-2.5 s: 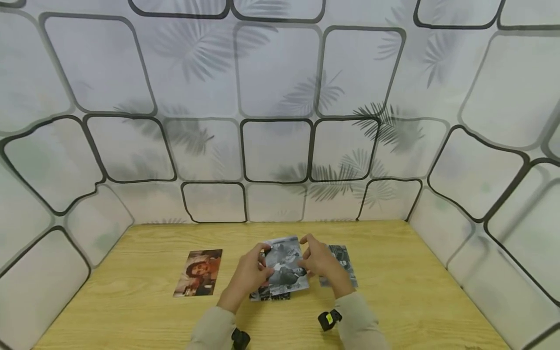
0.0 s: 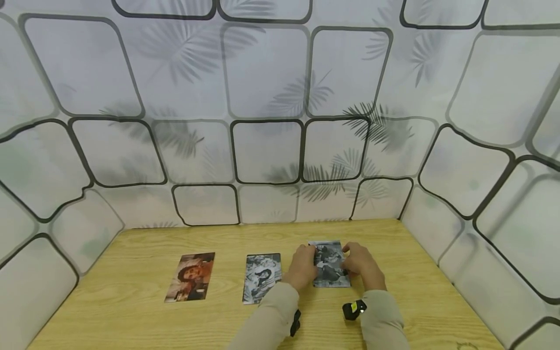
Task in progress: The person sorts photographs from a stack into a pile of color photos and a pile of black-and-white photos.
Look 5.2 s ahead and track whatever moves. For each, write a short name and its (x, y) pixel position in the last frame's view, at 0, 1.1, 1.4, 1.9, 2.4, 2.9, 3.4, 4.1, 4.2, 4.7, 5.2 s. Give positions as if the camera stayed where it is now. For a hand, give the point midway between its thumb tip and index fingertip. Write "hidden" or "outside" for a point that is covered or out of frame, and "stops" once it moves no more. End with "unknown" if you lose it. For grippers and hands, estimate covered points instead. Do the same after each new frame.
left hand: (316, 260) (317, 264) (314, 260) (298, 254) (279, 261) (259, 267) (251, 274) stops
right hand: (343, 258) (344, 261) (343, 259) (328, 254) (301, 261) (287, 269) (280, 273) (278, 274) (278, 274) (278, 271) (277, 268)

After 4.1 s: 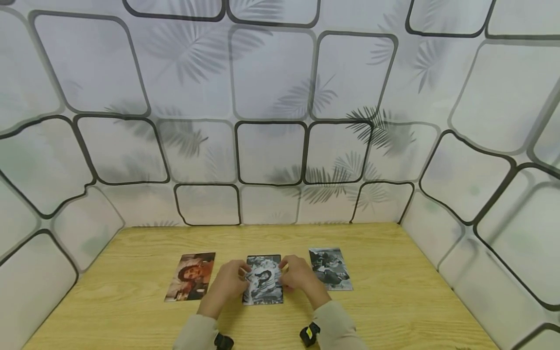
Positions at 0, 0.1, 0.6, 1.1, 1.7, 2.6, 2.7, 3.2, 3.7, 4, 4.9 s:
black-and-white photo of a dark-haired woman: (263, 279) (263, 279) (264, 280) (264, 279) (265, 274) (272, 274) (272, 274) (276, 275) (280, 274) (279, 272) (316, 261)
left hand: (250, 277) (250, 277) (251, 278) (253, 277) (252, 273) (259, 273) (260, 273) (263, 274) (266, 273) (268, 270) (302, 260)
right hand: (279, 275) (278, 275) (279, 272) (278, 269) (277, 263) (284, 267) (285, 267) (288, 267) (291, 265) (293, 264) (328, 254)

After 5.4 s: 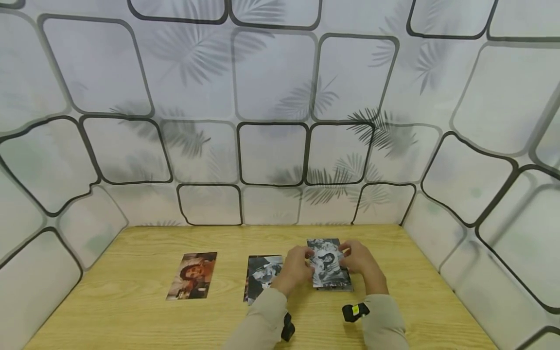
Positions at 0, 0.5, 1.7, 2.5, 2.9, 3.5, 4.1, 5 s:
black-and-white photo of a dark-haired woman: (328, 262) (331, 266) (332, 269) stops
left hand: (313, 261) (314, 265) (316, 266) (283, 269) (269, 270) (256, 273) stops
right hand: (339, 256) (341, 261) (343, 261) (308, 259) (296, 264) (285, 272) stops

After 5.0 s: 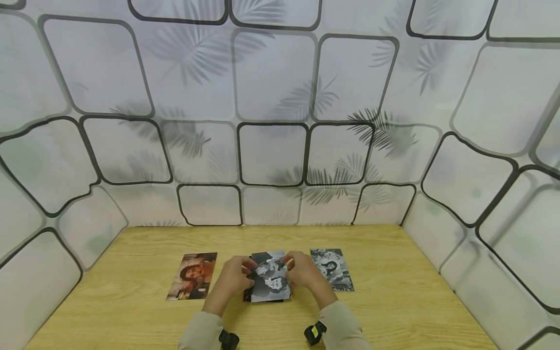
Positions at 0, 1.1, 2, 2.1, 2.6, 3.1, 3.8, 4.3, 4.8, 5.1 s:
black-and-white photo of two faces: (270, 276) (284, 271) (316, 262) (320, 261) (329, 266) (331, 270) stops
left hand: (255, 275) (271, 269) (304, 259) (307, 260) (315, 266) (316, 267) (316, 267) (300, 262) (271, 262) (256, 266)
right hand: (283, 269) (297, 264) (329, 256) (332, 256) (341, 260) (343, 264) (342, 264) (330, 257) (301, 263) (286, 269)

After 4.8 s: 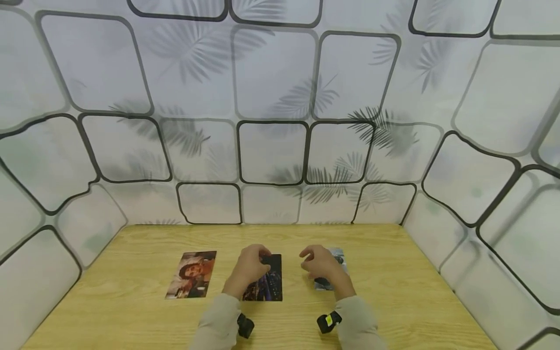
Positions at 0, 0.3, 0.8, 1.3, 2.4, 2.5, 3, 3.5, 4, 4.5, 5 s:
purple night cityscape photo: (265, 278) (265, 278) (263, 277) (261, 279) (247, 266) (244, 266) (224, 266) (202, 265) (193, 269) (192, 272) (189, 273)
left hand: (271, 260) (256, 264) (252, 271) (247, 272) (238, 261) (235, 261) (212, 264) (188, 264) (178, 267) (178, 271) (178, 272)
right hand: (301, 261) (286, 266) (277, 272) (277, 273) (266, 266) (263, 266) (241, 265) (220, 264) (210, 267) (209, 272) (207, 273)

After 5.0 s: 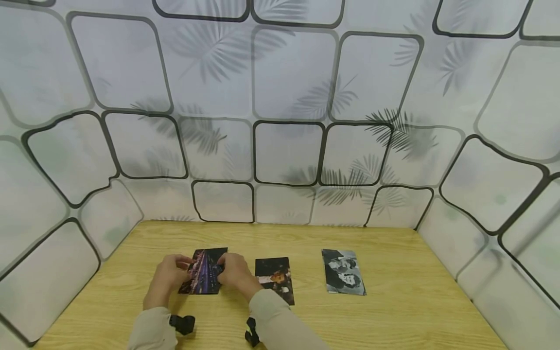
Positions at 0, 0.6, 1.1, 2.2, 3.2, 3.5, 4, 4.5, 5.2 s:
left hand: (191, 268) (201, 261) (225, 260) (256, 271) stops
right hand: (220, 271) (226, 267) (240, 264) (282, 266) (286, 271) (286, 273) stops

